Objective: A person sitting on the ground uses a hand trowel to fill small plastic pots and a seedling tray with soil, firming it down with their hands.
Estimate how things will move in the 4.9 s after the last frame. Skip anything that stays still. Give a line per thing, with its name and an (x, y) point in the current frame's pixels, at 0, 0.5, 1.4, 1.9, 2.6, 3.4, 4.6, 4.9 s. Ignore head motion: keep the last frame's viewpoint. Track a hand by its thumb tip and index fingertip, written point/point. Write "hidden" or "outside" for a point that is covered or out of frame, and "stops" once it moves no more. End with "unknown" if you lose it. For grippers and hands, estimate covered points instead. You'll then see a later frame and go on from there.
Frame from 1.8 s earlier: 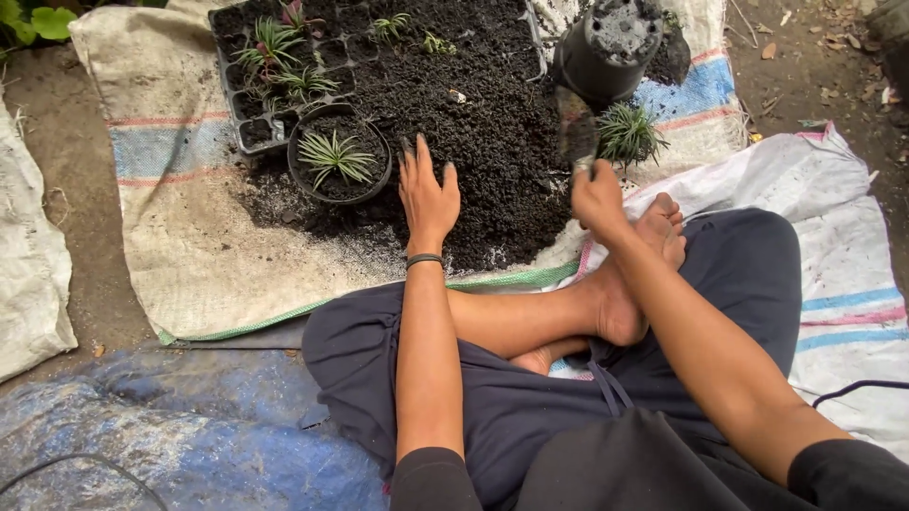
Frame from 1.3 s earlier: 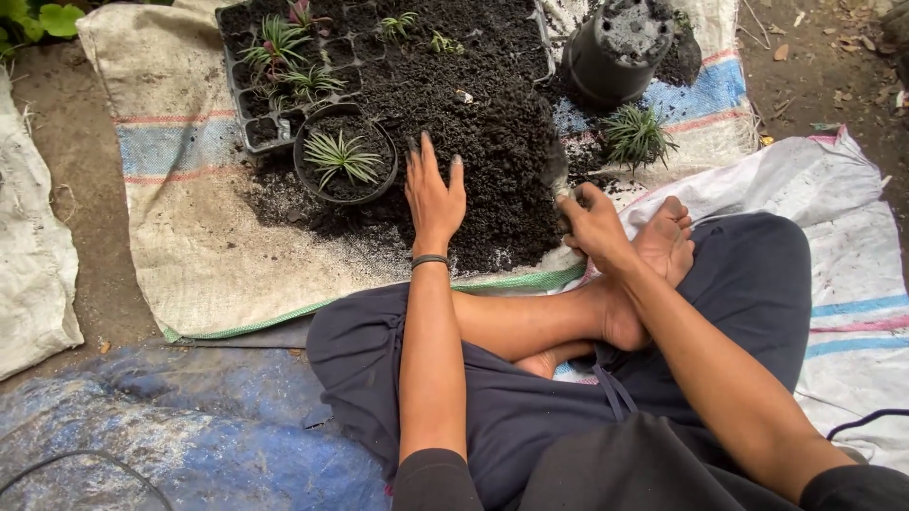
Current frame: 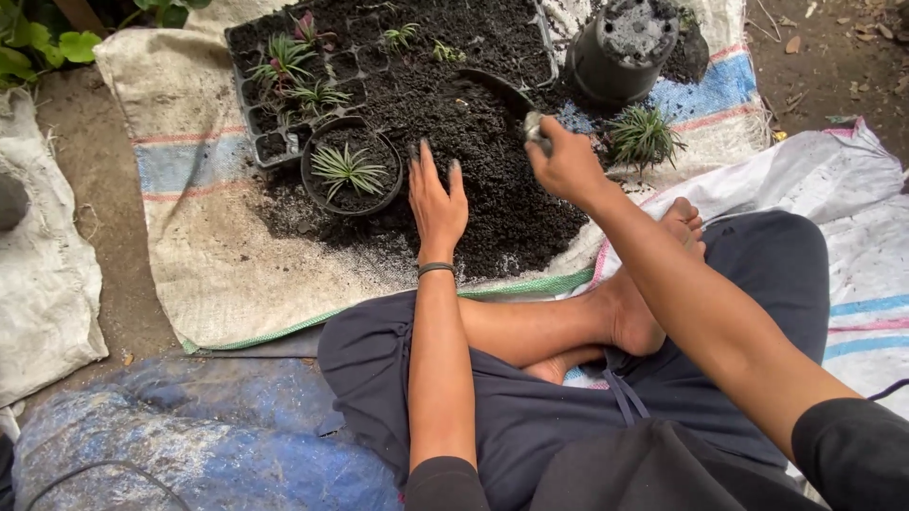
metal hand trowel: (514, 108) (543, 150) (569, 190) (553, 194) (565, 210) (515, 220) (531, 208) (549, 161)
left hand: (454, 160)/(422, 140) (465, 163)/(445, 145) (458, 161)/(429, 138) (460, 161)/(431, 141) (445, 162)/(425, 143) (439, 157)/(425, 141) stops
right hand: (526, 142)/(528, 143) (579, 204)/(591, 199) (567, 224)/(565, 228) (561, 214)/(564, 220) (628, 225)/(642, 225) (553, 213)/(558, 225) (534, 222)/(532, 236) (558, 198)/(562, 201)

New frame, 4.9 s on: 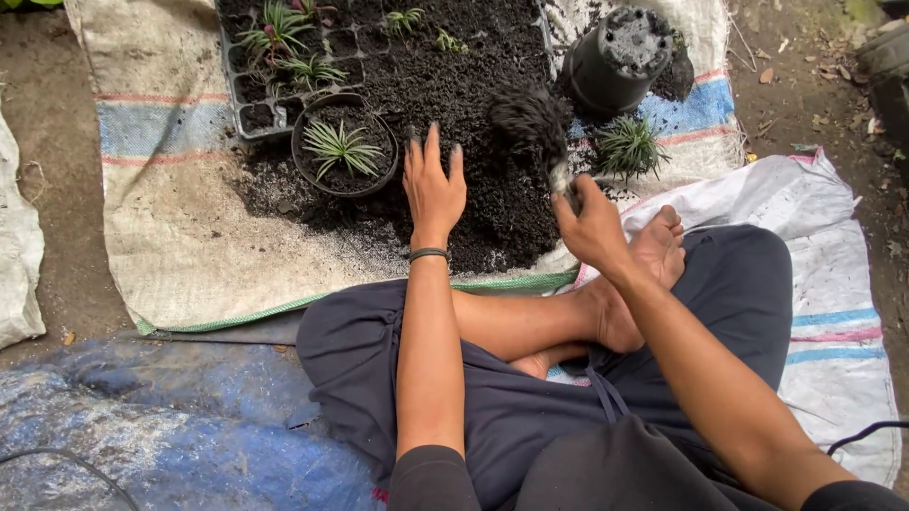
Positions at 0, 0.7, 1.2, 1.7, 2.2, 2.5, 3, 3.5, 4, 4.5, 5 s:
metal hand trowel: (551, 156) (517, 143) (548, 151) (544, 198) (554, 146) (551, 135) (603, 143) (562, 172) (585, 98) stops
left hand: (456, 145)/(433, 122) (439, 152)/(417, 127) (452, 152)/(427, 124) (463, 149)/(429, 122) (448, 156)/(431, 126) (445, 156)/(429, 126) (456, 153)/(433, 126) (475, 146)/(445, 116) (451, 176)/(422, 136) (442, 197)/(412, 151) (435, 193)/(407, 147)
right hand: (558, 193)/(561, 196) (543, 180)/(535, 168) (570, 186)/(571, 169) (548, 217)/(546, 219) (565, 195)/(570, 172) (566, 180)/(563, 162) (608, 179)/(617, 169) (569, 198)/(568, 193) (609, 147)/(603, 126) (599, 143)/(601, 126) (595, 134)/(589, 126)

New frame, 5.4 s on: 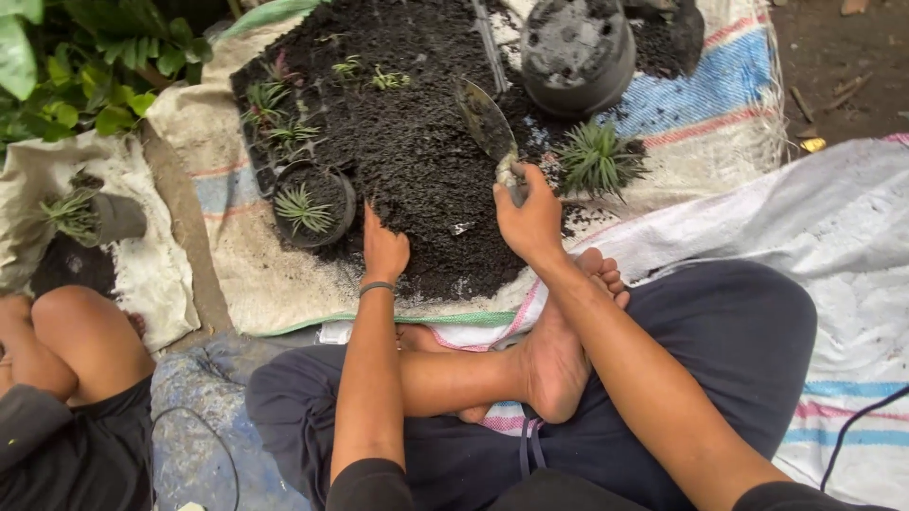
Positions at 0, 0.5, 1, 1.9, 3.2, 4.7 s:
metal hand trowel: (494, 139) (490, 155) (506, 191) (501, 196) (506, 201) (527, 170)
left hand: (397, 230)/(358, 198) (408, 240)/(378, 218) (411, 232)/(386, 201) (420, 227)/(392, 208) (419, 224)/(388, 200) (389, 205)/(374, 192)
right hand: (498, 185)/(512, 166) (497, 201)/(512, 177) (512, 244)/(534, 214) (517, 247)/(528, 219) (513, 245)/(533, 217) (532, 219)/(548, 203)

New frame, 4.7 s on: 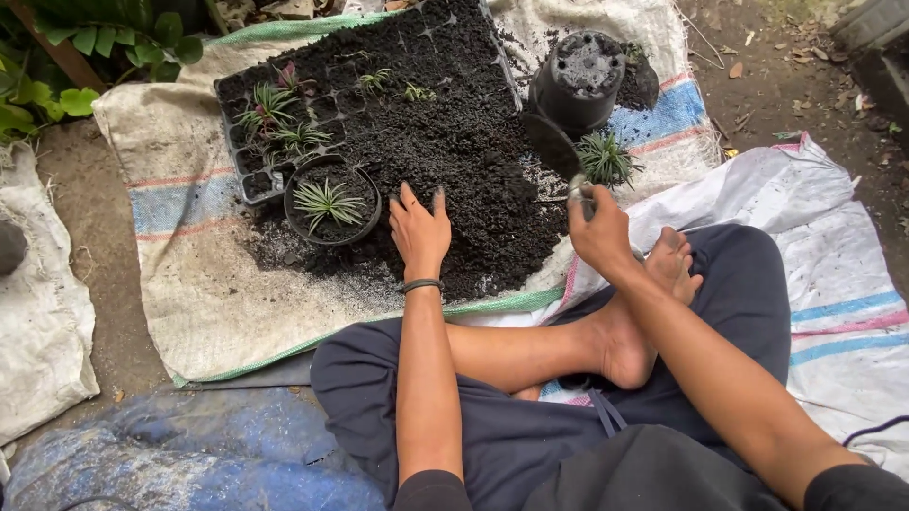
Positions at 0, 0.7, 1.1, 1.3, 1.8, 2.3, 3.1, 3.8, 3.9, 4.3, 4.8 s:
metal hand trowel: (564, 163) (522, 139) (571, 173) (559, 183) (529, 223) (521, 180) (555, 174) (531, 213) (531, 213) (520, 203) (580, 198)
left hand: (436, 188)/(403, 184) (435, 186)/(403, 183) (436, 188)/(402, 185) (440, 188)/(401, 180) (476, 195)/(420, 166) (428, 185)/(408, 174) (425, 203)/(390, 217) (437, 192)/(404, 203) (444, 188)/(407, 200) (428, 196)/(403, 183) (442, 220)/(404, 194)
right hand: (570, 203)/(576, 194) (529, 174)/(536, 167) (575, 216)/(583, 207) (570, 209)/(572, 211) (537, 237)/(536, 243) (535, 225)/(539, 212) (568, 211)/(574, 206) (542, 227)/(543, 232) (542, 228)/(542, 233) (533, 234)/(534, 226) (586, 233)/(593, 230)

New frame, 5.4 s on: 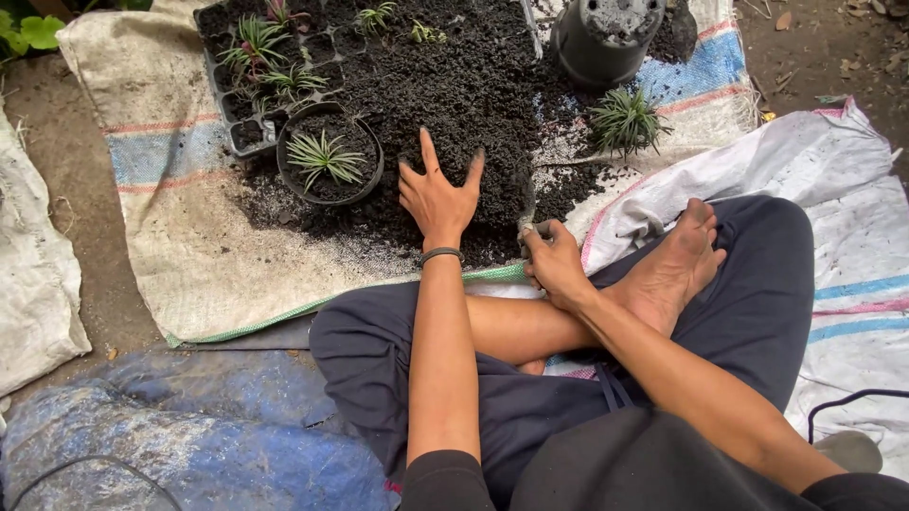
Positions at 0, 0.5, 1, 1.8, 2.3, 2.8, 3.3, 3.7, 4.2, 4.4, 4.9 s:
metal hand trowel: (527, 209) (510, 197) (530, 128) (528, 169) (504, 155) (567, 152) (529, 193) (540, 178) (511, 180) (541, 151) (533, 187)
left hand: (484, 152)/(418, 129) (491, 151)/(414, 129) (425, 193)/(407, 138) (480, 148)/(405, 129) (456, 138)/(403, 117) (421, 167)/(381, 177) (476, 153)/(423, 143) (453, 154)/(419, 140) (478, 179)/(405, 163) (444, 171)/(394, 185) (478, 158)/(422, 147)
right hand: (529, 230)/(531, 232) (512, 232)/(513, 226) (553, 185)/(555, 172) (536, 199)/(537, 196) (525, 208)/(529, 191) (575, 187)/(579, 183) (536, 216)/(536, 216) (548, 207)/(551, 200) (534, 230)/(537, 213) (559, 206)/(567, 191) (536, 211)/(537, 214)

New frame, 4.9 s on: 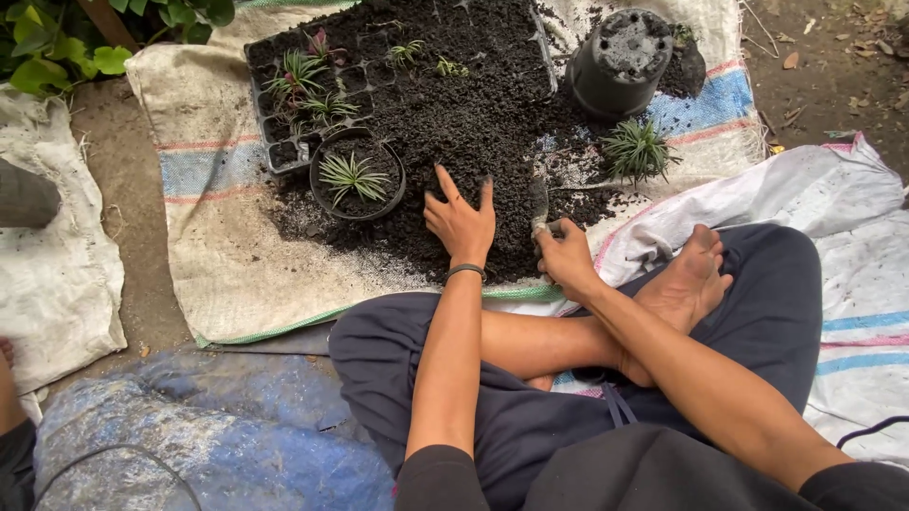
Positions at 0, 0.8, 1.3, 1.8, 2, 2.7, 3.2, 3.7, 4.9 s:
metal hand trowel: (540, 207) (531, 105) (518, 149) (458, 148) (441, 148) (546, 250) (529, 221) (553, 221) (538, 199)
left hand: (488, 178)/(436, 168) (470, 194)/(452, 162) (400, 192)/(394, 208) (380, 204)/(368, 221) (367, 205)/(351, 226) (455, 187)/(428, 169) (462, 168)/(435, 146) (463, 168)/(434, 146) (475, 169)/(432, 148)
right hand: (541, 229)/(543, 234) (550, 145)/(556, 128) (549, 183)/(548, 175) (479, 186)/(481, 171) (463, 186)/(465, 168) (593, 258)/(588, 247) (573, 235)/(569, 227) (604, 226)/(605, 218) (545, 219)/(544, 227)

